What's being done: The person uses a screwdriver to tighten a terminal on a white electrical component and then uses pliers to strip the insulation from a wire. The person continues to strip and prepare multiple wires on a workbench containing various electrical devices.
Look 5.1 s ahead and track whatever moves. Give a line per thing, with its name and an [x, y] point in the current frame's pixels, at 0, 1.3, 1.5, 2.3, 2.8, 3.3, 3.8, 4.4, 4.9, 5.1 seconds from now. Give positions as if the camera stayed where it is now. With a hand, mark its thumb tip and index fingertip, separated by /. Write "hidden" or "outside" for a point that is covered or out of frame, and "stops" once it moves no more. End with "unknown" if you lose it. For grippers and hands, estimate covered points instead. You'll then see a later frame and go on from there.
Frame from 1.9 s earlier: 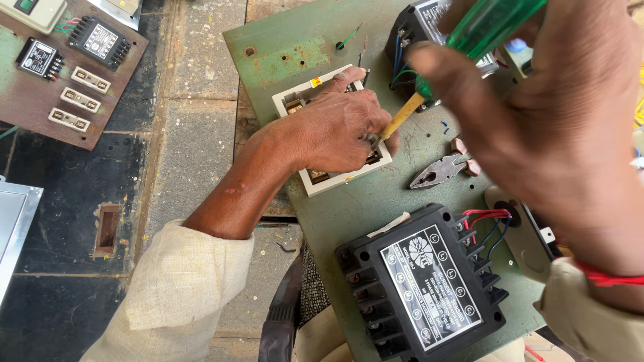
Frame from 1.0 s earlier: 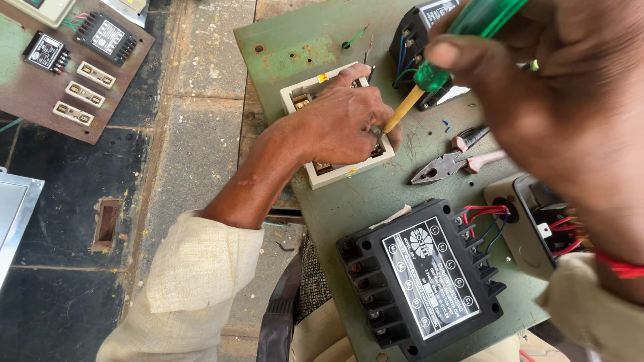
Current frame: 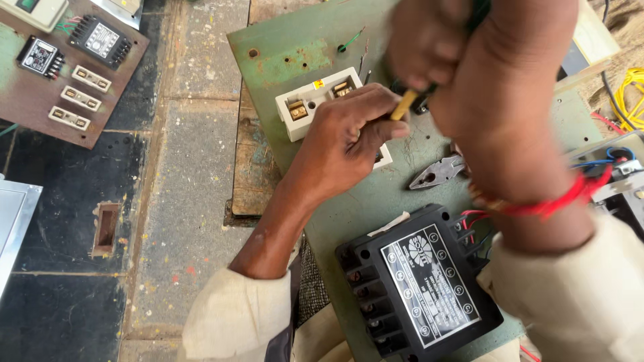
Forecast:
green-handled screwdriver: [443, 58] [441, 61] [432, 77] [435, 54] [422, 56] [429, 53] [431, 65] [448, 62] [429, 66] [425, 63]
left hand: [410, 131]/[408, 115] [404, 133]/[396, 128] [406, 137]/[387, 135] [399, 139]/[392, 130] [397, 142]/[392, 129] [393, 143]/[390, 123] [399, 143]/[390, 133] [400, 145]/[393, 135] [398, 142]/[384, 134] [398, 142]/[388, 133]
right hand: outside/[471, 55] outside/[476, 54] outside/[465, 64] outside/[464, 32] outside/[427, 37] [416, 66]/[425, 6] [401, 70]/[426, 8] [430, 71]/[441, 17] [419, 63]/outside [416, 73]/[439, 10]

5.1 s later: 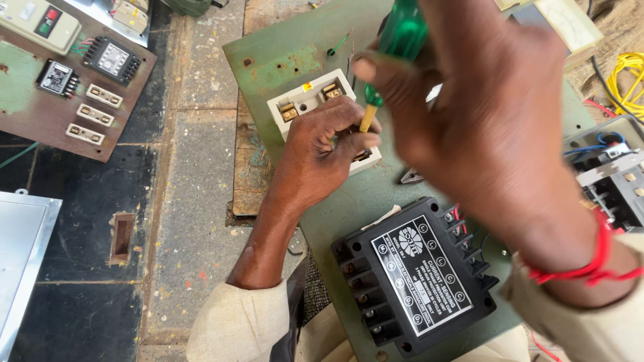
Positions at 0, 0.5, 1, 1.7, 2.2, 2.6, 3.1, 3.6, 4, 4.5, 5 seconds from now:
green-handled screwdriver: [389, 62] [377, 61] [394, 60] [387, 68] [381, 65] [379, 75] [376, 73] [389, 77] [391, 77] [399, 30] [641, 63]
left hand: [381, 139]/[372, 131] [376, 136]/[370, 126] [383, 137]/[372, 124] [380, 132]/[368, 133] [384, 137]/[364, 132] [382, 137]/[363, 130] [381, 134]/[368, 131] [383, 136]/[369, 132] [381, 136]/[371, 132] [401, 133]/[395, 132] [337, 119]/[324, 72]
right hand: [383, 72]/[397, 12] [354, 68]/outside outside/[398, 50] outside/[405, 53] outside/[401, 47] outside/[390, 69] outside/[396, 50] outside/[405, 63] outside/[397, 41] [376, 3]/[371, 4] [614, 80]/[622, 73]

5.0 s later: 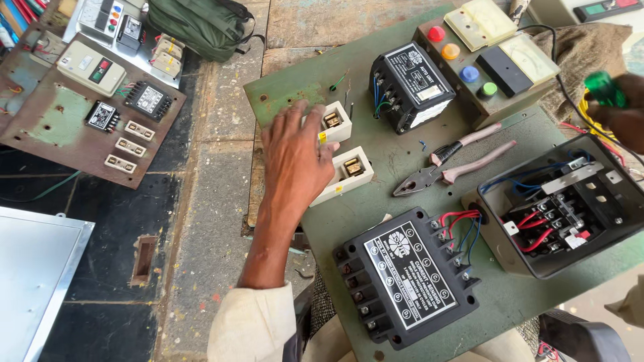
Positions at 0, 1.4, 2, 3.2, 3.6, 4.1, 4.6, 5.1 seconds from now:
green-handled screwdriver: [602, 93] [561, 127] stops
pink-handled pliers: [445, 168] [445, 168] [424, 155] [432, 160] [433, 162] [429, 123] [444, 111] [425, 126]
thin black wire: [351, 111] [360, 102] [362, 113] [359, 99] stops
left hand: [331, 146]/[319, 107] [366, 119]/[353, 121] [356, 129]/[354, 125] [353, 119]/[354, 112] [354, 114]/[356, 112] [354, 111]/[353, 110] [350, 104]/[346, 106] [349, 102]/[341, 113]
right hand: [580, 107]/[587, 102] [424, 194]/[414, 170] [362, 147]/[377, 136] [398, 152]/[421, 139] [439, 179]/[418, 142] [428, 143]/[417, 114] [433, 150]/[425, 124] [441, 165]/[423, 126]

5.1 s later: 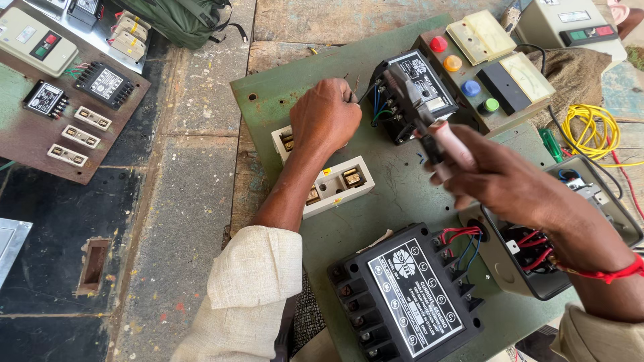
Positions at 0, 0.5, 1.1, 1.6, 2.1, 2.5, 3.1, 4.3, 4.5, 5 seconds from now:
pink-handled pliers: [431, 136] [424, 138] [410, 141] [410, 140] [409, 140] [395, 137] [394, 140] [395, 143] [395, 149] [393, 156]
left hand: [350, 104]/[341, 114] [350, 103]/[341, 115] [350, 109]/[345, 115] [357, 109]/[353, 112] [342, 118]/[348, 119] [343, 118]/[347, 121] [342, 116]/[346, 122] [342, 118]/[342, 127] [345, 118]/[347, 123] [356, 110]/[354, 110]
right hand: [446, 177]/[428, 136] [432, 184]/[434, 155] [424, 179]/[424, 160] [422, 179]/[425, 168] [419, 176]/[419, 172] [413, 176]/[407, 176] [408, 181]/[409, 185] [390, 171]/[395, 162] [380, 143]/[389, 170] [364, 115]/[355, 109]

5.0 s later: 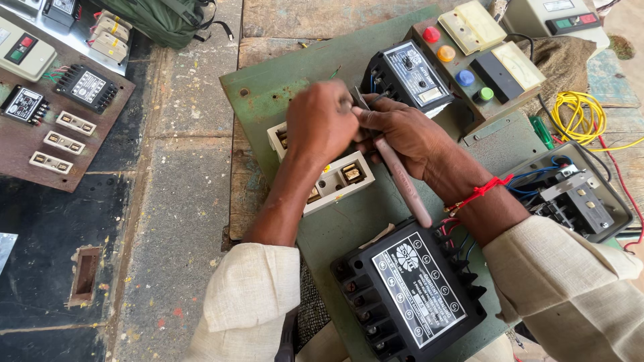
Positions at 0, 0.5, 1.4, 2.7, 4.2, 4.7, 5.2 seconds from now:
pink-handled pliers: [387, 153] [383, 146] [396, 149] [398, 140] [396, 140] [413, 143] [419, 133]
thin black wire: hidden hidden hidden hidden [361, 107] [361, 95] [350, 99]
left hand: [348, 109]/[346, 108] [334, 101]/[344, 89] [354, 127]/[362, 115] [352, 136]/[364, 130] [357, 122]/[356, 118] stops
right hand: [357, 113]/[348, 107] [347, 131]/[347, 116] [337, 113]/[340, 126] [347, 138]/[353, 139] [369, 170]/[396, 112] [408, 169]/[415, 153] [416, 162]/[420, 145]

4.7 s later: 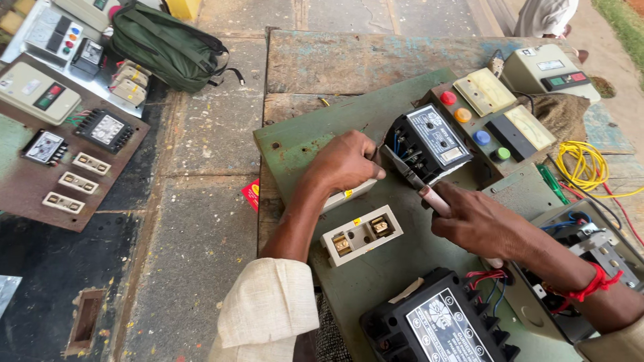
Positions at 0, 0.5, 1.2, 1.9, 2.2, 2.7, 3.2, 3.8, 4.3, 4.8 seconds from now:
pink-handled pliers: [431, 198] [435, 188] [426, 197] [410, 198] [413, 201] [418, 214] [425, 204] [434, 213] [438, 218] [440, 198]
thin black wire: [379, 152] [369, 155] [369, 153] hidden hidden hidden hidden [377, 163] [379, 168] hidden
left hand: [378, 177]/[368, 173] [377, 175]/[370, 173] [375, 173]/[370, 172] [376, 179]/[376, 167] [371, 171]/[374, 170] [370, 174]/[364, 178] [381, 186]/[354, 182] [381, 187]/[360, 187] [379, 190]/[359, 189] [378, 183]/[360, 182]
right hand: [428, 225]/[433, 208] [435, 217]/[435, 198] [412, 200]/[420, 174] [376, 170]/[384, 163] [382, 172]/[389, 168] [361, 170]/[369, 186] [358, 215]/[360, 197] [362, 226]/[371, 211] [363, 223]/[367, 202] [374, 192]/[376, 187]

